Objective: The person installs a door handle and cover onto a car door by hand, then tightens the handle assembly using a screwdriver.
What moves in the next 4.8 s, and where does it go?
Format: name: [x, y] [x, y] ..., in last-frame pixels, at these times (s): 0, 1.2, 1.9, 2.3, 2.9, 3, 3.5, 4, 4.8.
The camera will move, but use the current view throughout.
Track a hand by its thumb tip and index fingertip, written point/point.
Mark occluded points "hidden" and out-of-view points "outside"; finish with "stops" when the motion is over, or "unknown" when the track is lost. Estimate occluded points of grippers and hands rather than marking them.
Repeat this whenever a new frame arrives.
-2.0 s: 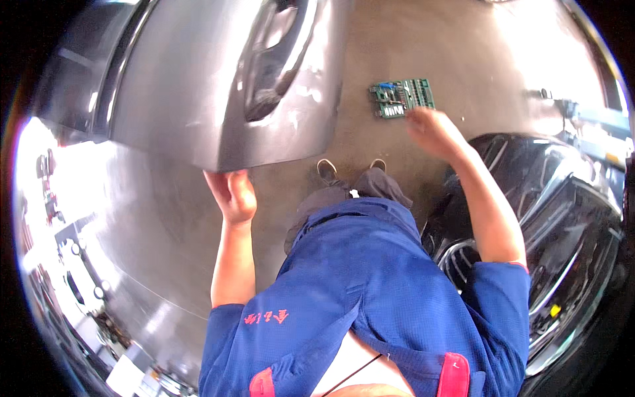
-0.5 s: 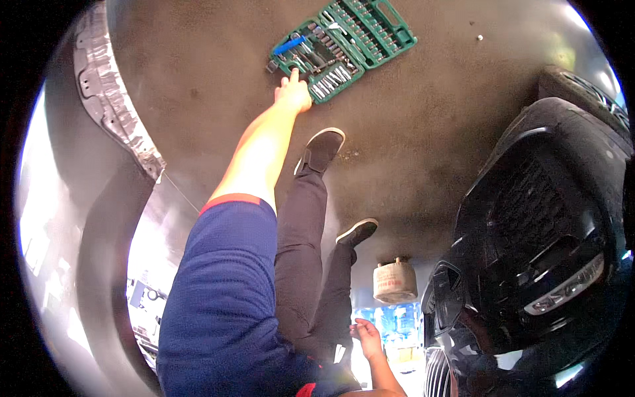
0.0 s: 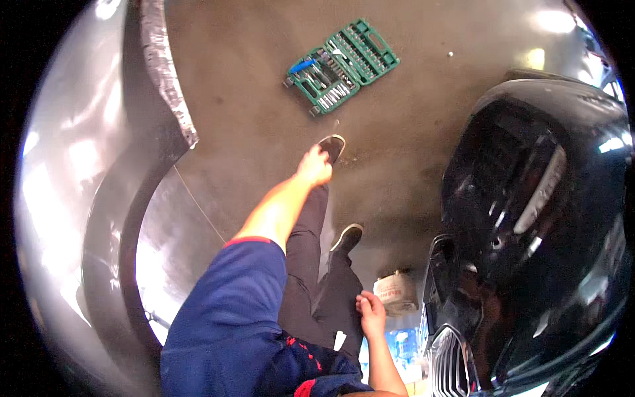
black-handled screwdriver: hidden [229, 374] outside outside outside outside outside outside outside
gray car door: [89, 169] [89, 169] outside outside outside outside hidden hidden hidden
right hand: [361, 299]/[361, 293] [233, 379]/[237, 376] outside outside outside outside outside outside outside

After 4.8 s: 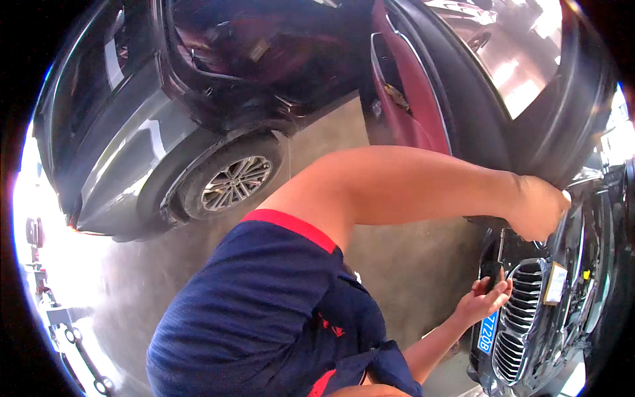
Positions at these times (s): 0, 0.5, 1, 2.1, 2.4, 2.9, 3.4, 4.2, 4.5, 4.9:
gray car door: [476, 119] [500, 163] [505, 170] [486, 156] [473, 118] [472, 120] [474, 120] [486, 134] [491, 159] [497, 164]
left hand: [528, 225]/[528, 220] [525, 220]/[521, 209] [532, 217]/[531, 207] [523, 219]/[523, 210] [525, 221]/[525, 214] [528, 221]/[527, 215] [529, 220]/[530, 213] [527, 231]/[526, 225] [531, 212]/[531, 202] [525, 215]/[521, 200]

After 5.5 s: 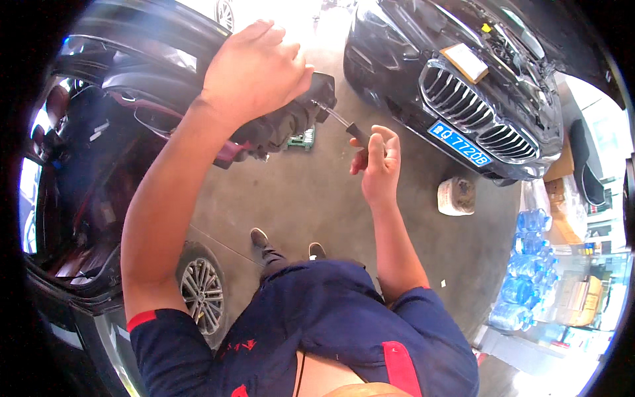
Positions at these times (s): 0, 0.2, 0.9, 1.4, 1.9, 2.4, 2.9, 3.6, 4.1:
left hand: [302, 67]/[282, 64] [301, 68]/[280, 66] [302, 65]/[280, 68] [306, 66]/[280, 66] [301, 65]/[280, 69] [303, 63]/[280, 68] [301, 66]/[281, 66] [308, 71]/[282, 69] [290, 76]/[283, 76]

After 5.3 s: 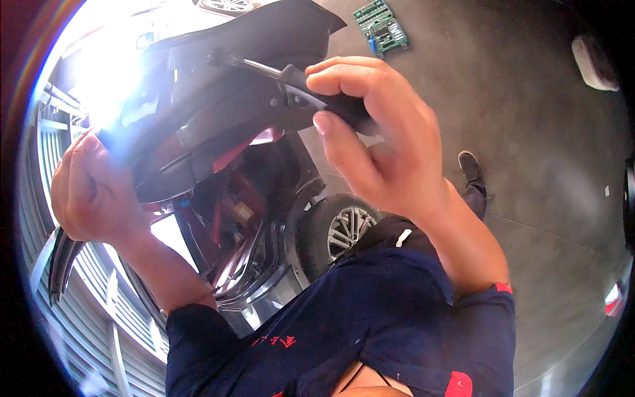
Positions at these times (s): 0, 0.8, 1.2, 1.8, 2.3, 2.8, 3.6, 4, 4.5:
black-handled screwdriver: [298, 81] [283, 54] [287, 54] [300, 39] [306, 34] [303, 35] [307, 40] [302, 46] [290, 43]
gray car door: [213, 104] [216, 106] [176, 135] [179, 130] [177, 131] [171, 133] stops
left hand: [88, 135]/[95, 128] [130, 103]/[125, 108] [135, 117]/[139, 122] [134, 118]/[136, 112] [128, 122]/[129, 114] [113, 120]/[102, 110] [135, 118]/[133, 109] [126, 126]/[120, 116] [120, 126]/[108, 116]
right hand: [330, 116]/[322, 83] [293, 53]/[310, 30] [308, 48]/[316, 6] [317, 31]/[326, 2] [323, 22]/outside [323, 17]/outside [324, 22]/[331, 11] [322, 0]/outside [308, 24]/[320, 7]

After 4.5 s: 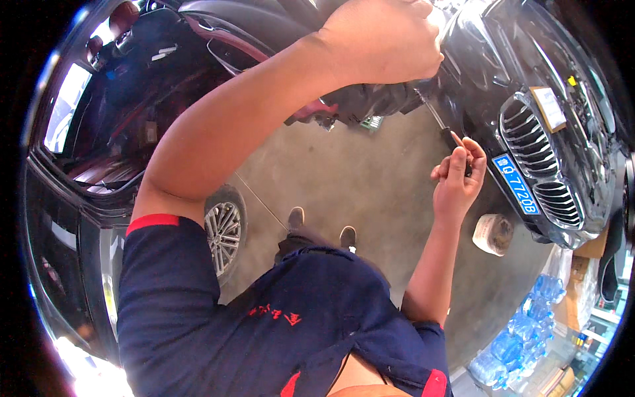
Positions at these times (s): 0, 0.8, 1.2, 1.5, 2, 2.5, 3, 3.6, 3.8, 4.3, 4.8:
black-handled screwdriver: [446, 132] [446, 133] [438, 138] [435, 143] [423, 151] [422, 156] [426, 163] [428, 155] [426, 153] [425, 146] [426, 144]
gray car door: [313, 40] [312, 40] [306, 37] [344, 56] [344, 56] [344, 56] [344, 56] [348, 57] [350, 53] [344, 43] [346, 36]
gray car door handle: hidden hidden hidden hidden [375, 44] [375, 44] [380, 62] [384, 58] [384, 56] [373, 47] [372, 40]
left hand: [422, 49]/[421, 27] [417, 59]/[404, 51] [408, 61]/[397, 51] [423, 139]/[416, 126] [417, 174]/[441, 167] [436, 174]/[424, 168] [439, 171]/[425, 169] [441, 163]/[429, 166] [440, 164]/[429, 165] [437, 157]/[427, 157] [435, 156]/[425, 156]
right hand: [468, 148]/[465, 140] [461, 147]/[462, 138] [453, 147]/[439, 150] [437, 149]/[429, 158] [430, 152]/[426, 172] [404, 39]/[398, 37] [378, 48]/[372, 41] [386, 62]/[373, 41] [393, 66]/[376, 41] [401, 78]/[368, 42] [395, 70]/[379, 49]

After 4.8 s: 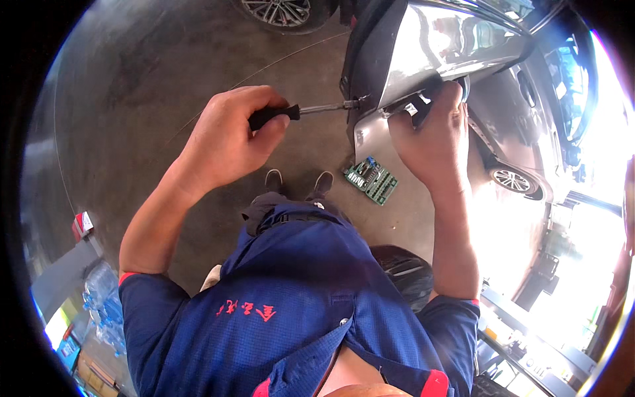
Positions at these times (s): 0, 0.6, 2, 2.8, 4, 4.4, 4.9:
black-handled screwdriver: [296, 112] [295, 112] [299, 109] [305, 109] [308, 106] [301, 106] [299, 109]
gray car door handle: [443, 102] [447, 97] [445, 99] [448, 98] [451, 103] [457, 102] [461, 105]
left hand: [277, 120]/[281, 109] [274, 122]/[279, 110] [275, 116]/[294, 98] [280, 117]/[290, 110] [293, 111]/[306, 95] [289, 118]/[299, 102] [292, 120]/[308, 98]
right hand: [403, 112]/[432, 100] [404, 115]/[404, 110] [393, 119]/[402, 114] [395, 119]/[404, 113] [394, 120]/[402, 112] [391, 123]/[399, 107] [391, 124]/[397, 104]

